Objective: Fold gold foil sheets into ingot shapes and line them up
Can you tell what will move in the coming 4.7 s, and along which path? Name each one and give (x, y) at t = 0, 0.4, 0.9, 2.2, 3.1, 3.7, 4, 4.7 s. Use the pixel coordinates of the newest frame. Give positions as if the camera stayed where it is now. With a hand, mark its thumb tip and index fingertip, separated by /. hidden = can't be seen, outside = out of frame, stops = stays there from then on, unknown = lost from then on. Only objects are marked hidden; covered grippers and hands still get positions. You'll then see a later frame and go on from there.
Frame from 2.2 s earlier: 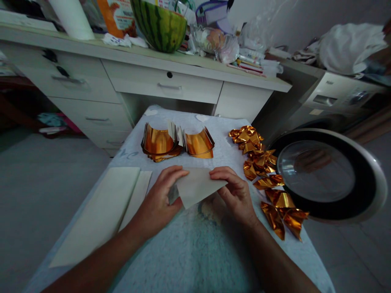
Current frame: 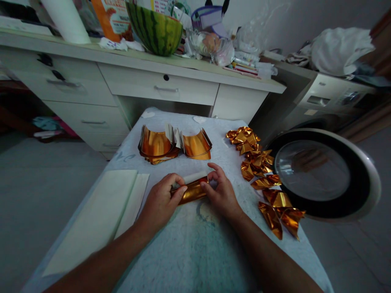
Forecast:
gold foil sheet with white back: (193, 187) (193, 190) (195, 193) (195, 194) (195, 195) (194, 195) (194, 195) (191, 198)
left hand: (185, 187)/(183, 189) (186, 187)/(188, 182) (186, 187)/(188, 190) (185, 186)/(187, 188) (185, 185)/(187, 191) (184, 186)/(186, 191) (185, 186)/(185, 192) (183, 190)/(184, 193)
right hand: (202, 183)/(207, 165) (204, 180)/(204, 183) (205, 179)/(205, 183) (205, 182)/(205, 185) (204, 181)/(204, 185) (203, 182)/(204, 185) (203, 181)/(203, 184) (201, 187)/(200, 192)

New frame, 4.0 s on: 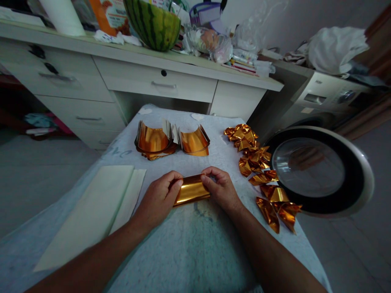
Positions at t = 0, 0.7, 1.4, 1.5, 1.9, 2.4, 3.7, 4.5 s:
gold foil sheet with white back: (192, 190) (189, 194) (188, 193) (190, 192) (189, 189) (189, 187) (186, 188) (183, 194)
left hand: (183, 181)/(183, 188) (181, 186)/(181, 189) (179, 187)/(186, 188) (183, 192)/(191, 195) (191, 213)/(196, 200) (196, 222)/(198, 196) (197, 226)/(197, 200) (182, 238)/(190, 213)
right hand: (201, 176)/(201, 179) (199, 182)/(198, 188) (199, 183)/(197, 187) (199, 184)/(197, 186) (200, 183)/(197, 183) (201, 183)/(202, 177) (199, 191)/(193, 186) (196, 195)/(192, 193)

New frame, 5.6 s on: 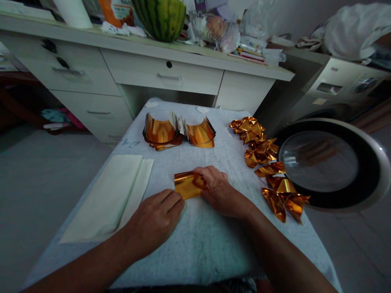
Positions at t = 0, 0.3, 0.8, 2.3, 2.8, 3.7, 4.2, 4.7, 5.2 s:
gold foil sheet with white back: (189, 185) (191, 184) (193, 184) (193, 182) (191, 178) stops
left hand: (182, 206)/(184, 207) (181, 206)/(183, 206) (179, 206)/(184, 205) (189, 199)/(190, 197) (184, 187)/(188, 186) (186, 189)/(188, 192) (186, 187)/(187, 192) (187, 187)/(185, 192) (185, 186)/(185, 190)
right hand: (208, 190)/(192, 174) (210, 189)/(193, 166) (214, 192)/(196, 165) (205, 193)/(202, 189) (209, 186)/(202, 186) (206, 186)/(202, 188) (208, 186)/(206, 187) (207, 183)/(207, 185) (206, 179)/(208, 182)

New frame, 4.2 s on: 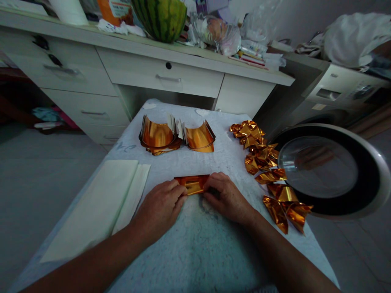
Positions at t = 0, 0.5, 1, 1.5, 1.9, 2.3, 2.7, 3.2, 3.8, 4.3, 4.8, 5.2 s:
left hand: (184, 195)/(185, 200) (185, 195)/(183, 200) (182, 193)/(182, 198) (180, 192)/(179, 197) (180, 192)/(179, 196) (179, 190)/(179, 194) (180, 191)/(181, 192) (185, 198)/(195, 195) (186, 199)/(195, 194) (180, 196)/(185, 199) (182, 192)/(183, 194) (180, 194)/(183, 195)
right hand: (206, 194)/(205, 194) (206, 190)/(206, 193) (205, 186)/(207, 189) (204, 186)/(207, 190) (204, 187)/(208, 190) (204, 186)/(207, 190) (204, 186)/(208, 189) (206, 186)/(211, 185) (207, 188)/(200, 188) (199, 187)/(194, 188) (191, 191)/(192, 184) (189, 193)/(191, 174)

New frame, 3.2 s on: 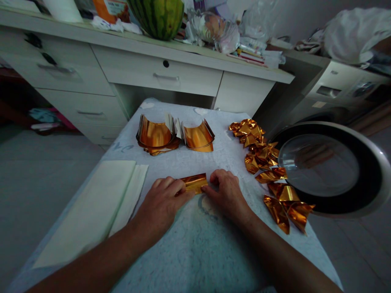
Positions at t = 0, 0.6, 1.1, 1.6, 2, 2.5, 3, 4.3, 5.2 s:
left hand: (184, 199)/(195, 195) (185, 200)/(195, 195) (179, 197)/(184, 200) (181, 193)/(182, 195) (179, 194)/(182, 195) (178, 194)/(182, 195) (178, 195)/(182, 196) (167, 199)/(186, 185) (180, 192)/(181, 181)
right hand: (206, 186)/(210, 184) (207, 188)/(199, 189) (199, 187)/(194, 188) (190, 191)/(192, 184) (189, 193)/(190, 174) (203, 188)/(205, 162) (216, 180)/(213, 167) (201, 195)/(193, 196) (205, 186)/(206, 168)

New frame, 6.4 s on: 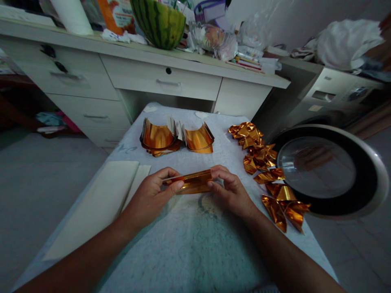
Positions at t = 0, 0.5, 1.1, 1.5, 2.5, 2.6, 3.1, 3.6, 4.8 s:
gold foil sheet with white back: (194, 182) (195, 188) (194, 187) (188, 181) (194, 188) (193, 193) (194, 197) stops
left hand: (183, 181)/(181, 183) (183, 179)/(182, 172) (194, 199)/(201, 179) (192, 187)/(191, 184) (183, 182)/(176, 170) (182, 185)/(177, 170) (180, 194)/(185, 194) (182, 200)/(199, 198) (190, 204)/(198, 199)
right hand: (207, 183)/(207, 182) (207, 181)/(208, 185) (205, 185)/(200, 177) (199, 197)/(189, 181) (207, 180)/(211, 176) (207, 183)/(212, 171) (208, 188)/(207, 189) (216, 204)/(208, 188) (211, 210)/(202, 206)

